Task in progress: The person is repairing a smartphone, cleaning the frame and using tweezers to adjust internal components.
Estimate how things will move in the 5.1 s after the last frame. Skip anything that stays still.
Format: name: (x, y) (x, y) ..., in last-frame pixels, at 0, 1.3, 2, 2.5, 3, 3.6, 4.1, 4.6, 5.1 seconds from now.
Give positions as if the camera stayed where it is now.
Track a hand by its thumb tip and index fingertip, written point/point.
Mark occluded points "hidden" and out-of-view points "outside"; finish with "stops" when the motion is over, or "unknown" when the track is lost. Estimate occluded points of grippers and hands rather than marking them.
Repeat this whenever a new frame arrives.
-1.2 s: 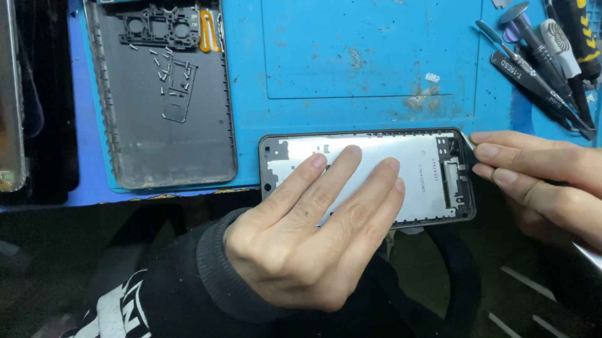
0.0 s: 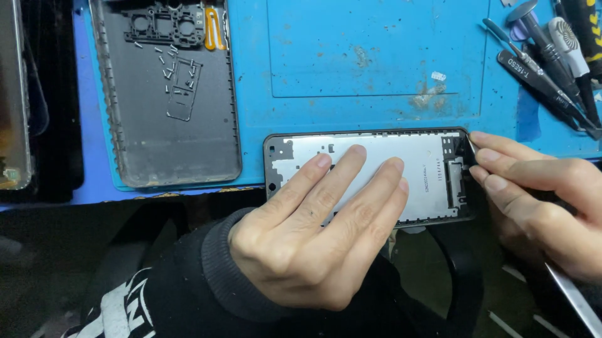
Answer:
smartphone frame with silver plate: (371, 180) (371, 180) (371, 181) (369, 175) (371, 173) (367, 174) (359, 177) (364, 179) (368, 174)
slim silver metal blade tool: (536, 248) (526, 242) (539, 232) (554, 213) (539, 212) (524, 207) (528, 208) (549, 193) (545, 201)
left hand: (381, 219)/(391, 181) (380, 213)/(390, 179) (379, 219)/(390, 184) (372, 212)/(392, 175) (368, 209)/(398, 176) (369, 203)/(394, 176) (362, 220)/(386, 187) (363, 220)/(387, 187) (369, 205)/(392, 177)
right hand: (497, 194)/(500, 185) (493, 188)/(489, 181) (502, 185)/(495, 172) (516, 176)/(510, 169) (509, 183)/(494, 177) (495, 177)/(462, 155) (477, 179)/(460, 169) (489, 157)/(512, 152) (488, 162)/(480, 154)

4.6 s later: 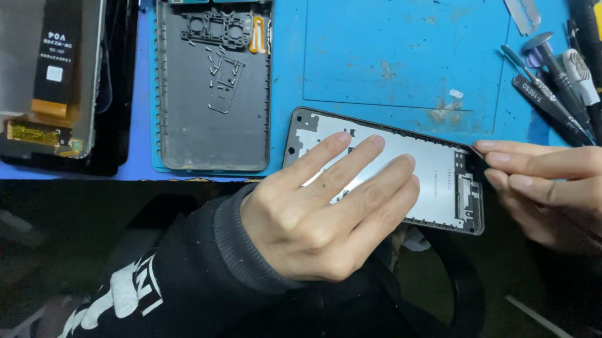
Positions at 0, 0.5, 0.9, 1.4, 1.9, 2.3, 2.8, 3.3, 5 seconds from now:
smartphone frame with silver plate: (384, 170) (388, 166) (386, 165) (388, 168) (379, 172) (381, 171) (371, 171) (361, 167) (377, 179)
slim silver metal blade tool: (555, 207) (552, 218) (549, 218) (543, 210) (505, 200) (498, 190) (441, 173) (434, 170) hidden
left hand: (380, 207)/(405, 178) (387, 194)/(409, 170) (387, 191)/(410, 170) (382, 197)/(409, 171) (386, 211)/(406, 180) (377, 209)/(391, 181) (371, 232)/(378, 189) (369, 225)/(367, 188) (389, 232)/(393, 200)
right hand: (498, 170)/(521, 165) (497, 177)/(490, 169) (497, 180)/(496, 173) (497, 193)/(487, 179) (451, 172)/(448, 161) (452, 171)/(438, 156) (414, 154)/(392, 140) (375, 140)/(367, 128) unknown

